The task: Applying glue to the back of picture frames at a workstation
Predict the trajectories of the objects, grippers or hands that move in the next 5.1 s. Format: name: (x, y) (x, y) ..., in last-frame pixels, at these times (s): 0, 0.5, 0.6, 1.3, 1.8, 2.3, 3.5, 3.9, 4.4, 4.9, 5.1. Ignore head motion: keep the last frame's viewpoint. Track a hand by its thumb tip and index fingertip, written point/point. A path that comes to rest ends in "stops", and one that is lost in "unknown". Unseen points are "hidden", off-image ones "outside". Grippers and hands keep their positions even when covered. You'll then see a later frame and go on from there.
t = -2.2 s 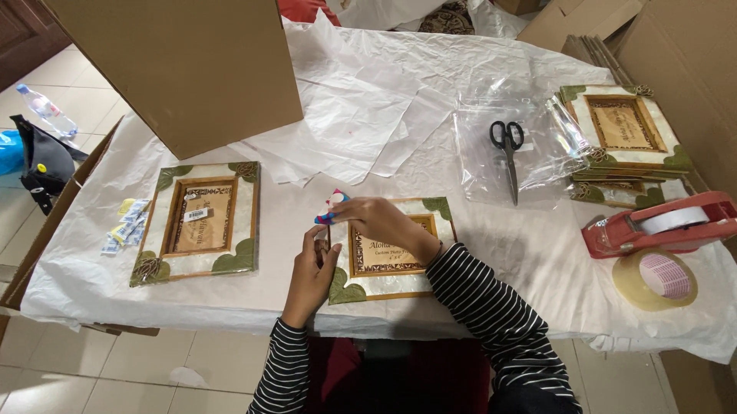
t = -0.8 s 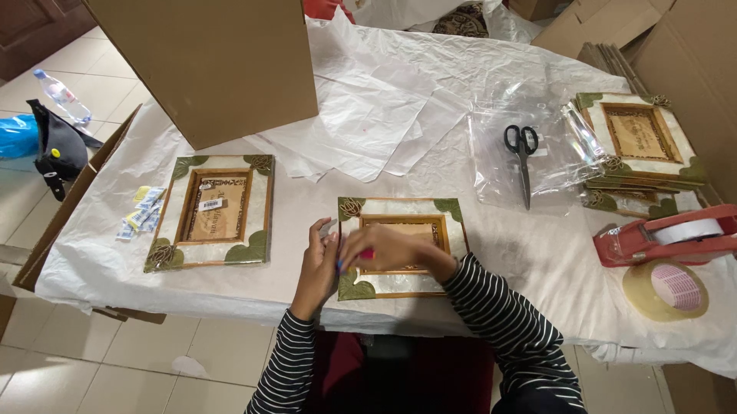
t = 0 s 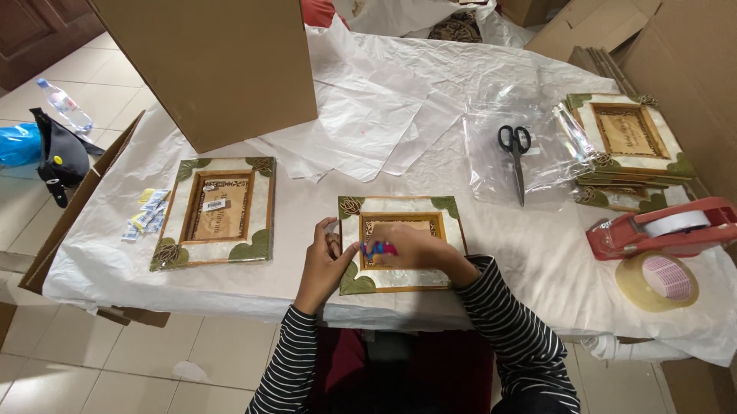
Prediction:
small multicolored cloth: (379, 248) (422, 240) (392, 272) (467, 261) (463, 263) (450, 267) (456, 228) (445, 242) (447, 238) (445, 253) (442, 255)
right hand: (372, 259)/(367, 246) (430, 254)/(419, 251) (406, 282)/(393, 283) (464, 273)/(466, 268) (458, 271)/(457, 268) (444, 276)/(445, 274) (461, 234)/(451, 223) (451, 257)/(439, 247) (454, 252)/(441, 237) (454, 262)/(442, 261) (447, 260)/(442, 262)

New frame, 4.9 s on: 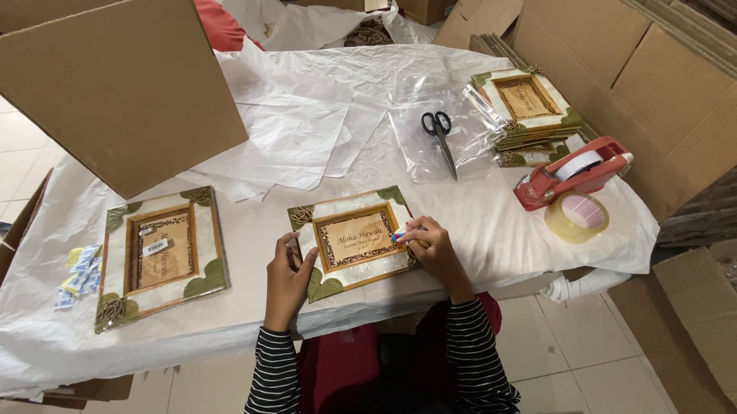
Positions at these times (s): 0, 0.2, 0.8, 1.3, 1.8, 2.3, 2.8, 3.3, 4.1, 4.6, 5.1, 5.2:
small multicolored cloth: (400, 236) (397, 239) (387, 211) (400, 203) (385, 194) (387, 200) (395, 204) (389, 212) (393, 233) (389, 214) (384, 215) (381, 217)
right hand: (409, 242)/(398, 244) (403, 242)/(399, 245) (393, 214)/(389, 217) (407, 205)/(401, 209) (394, 209)/(383, 197) (398, 211)/(382, 209) (393, 211)/(396, 212) (388, 222)/(386, 216) (391, 240)/(393, 238) (390, 224)/(387, 219) (382, 229)/(380, 214) (378, 232)/(377, 216)

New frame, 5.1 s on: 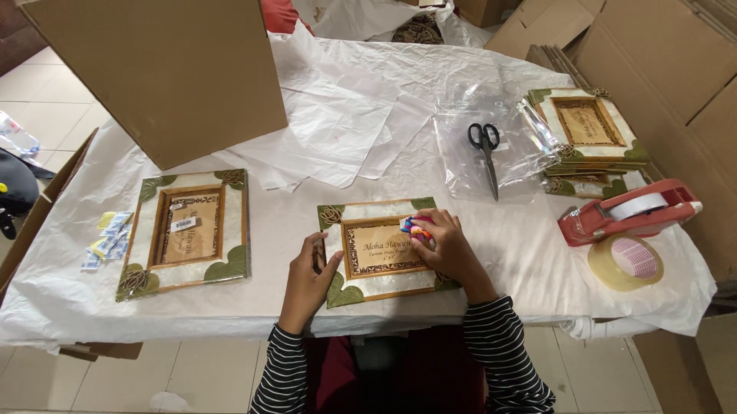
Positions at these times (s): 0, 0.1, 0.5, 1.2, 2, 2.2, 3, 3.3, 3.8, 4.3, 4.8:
small multicolored cloth: (416, 228) (413, 229) (369, 238) (365, 263) (404, 247) (393, 235) (355, 255) (356, 262) (363, 267) (413, 261) (429, 242)
right hand: (411, 242)/(411, 226) (407, 245)/(408, 227) (354, 268)/(364, 235) (346, 294)/(360, 256) (390, 265)/(412, 238) (373, 257)/(400, 233) (356, 271)/(352, 263) (358, 277)/(359, 275) (361, 275)/(368, 271) (406, 271)/(415, 270) (433, 258)/(431, 251)

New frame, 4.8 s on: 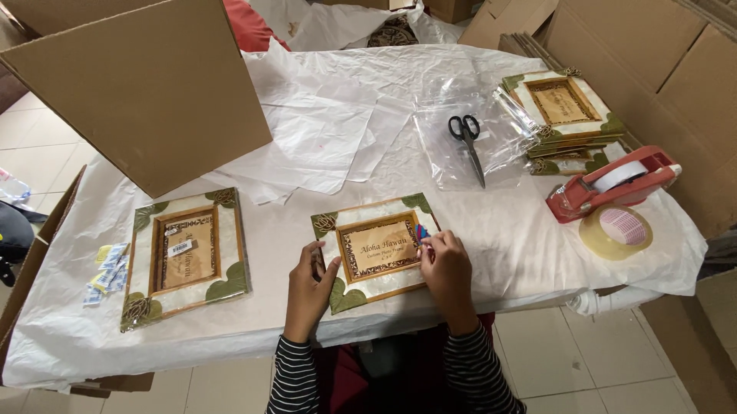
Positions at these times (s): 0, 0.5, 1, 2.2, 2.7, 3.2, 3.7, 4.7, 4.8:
small multicolored cloth: (420, 237) (412, 215) (367, 219) (348, 274) (385, 265) (407, 259) (409, 248) (381, 233) (373, 235)
right hand: (426, 252)/(423, 246) (411, 228)/(413, 218) (362, 250)/(368, 228) (365, 283)/(354, 276) (400, 270)/(394, 267) (424, 268)/(415, 264) (414, 267)/(412, 248) (363, 251)/(381, 224) (356, 256)/(372, 228)

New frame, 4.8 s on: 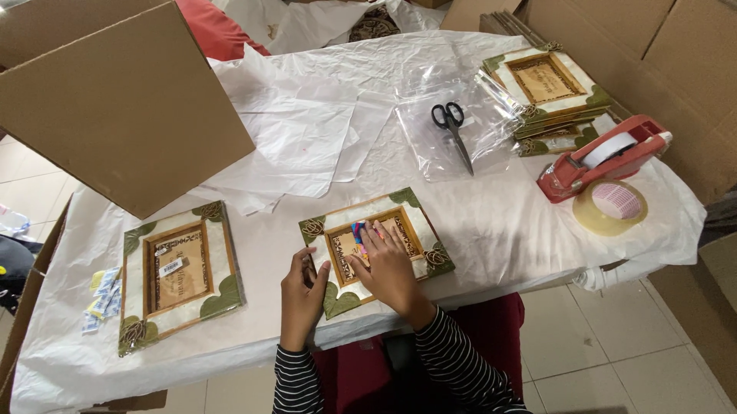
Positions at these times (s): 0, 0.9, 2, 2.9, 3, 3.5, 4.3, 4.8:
small multicolored cloth: (362, 235) (348, 244) (351, 248) (346, 277) (347, 278) (367, 267) (415, 237) (410, 225)
right hand: (346, 258)/(360, 228) (341, 267)/(345, 237) (343, 267)/(350, 239) (350, 286)/(347, 281) (350, 287)/(348, 282) (368, 273)/(371, 271) (422, 250)/(421, 233) (401, 237)/(402, 227)

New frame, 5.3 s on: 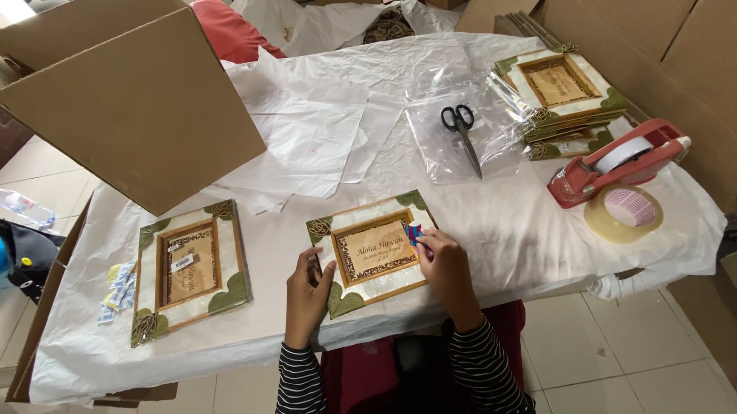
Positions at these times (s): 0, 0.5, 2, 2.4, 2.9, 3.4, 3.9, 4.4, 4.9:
white picture frame with green corners: (378, 248) (377, 248) (374, 189) (368, 163) (357, 167) (362, 167) stops
small multicolored cloth: (415, 236) (414, 231) (403, 155) (408, 168) (438, 149) (348, 214) (328, 204) (339, 210) (349, 216)
left hand: (332, 263)/(325, 252) (332, 263)/(325, 250) (274, 165)/(295, 150) (353, 193)/(336, 176) (342, 188)/(322, 174) (325, 191)/(326, 178) (341, 201)/(323, 174) (339, 196)/(320, 173) (321, 191)/(320, 171)
right hand: (420, 248)/(417, 239) (422, 242)/(417, 236) (394, 141)/(396, 159) (422, 145)/(414, 162) (438, 150)/(449, 131) (357, 215)/(357, 214) (347, 210)/(339, 204) (344, 221)/(342, 217) (356, 225)/(367, 219)

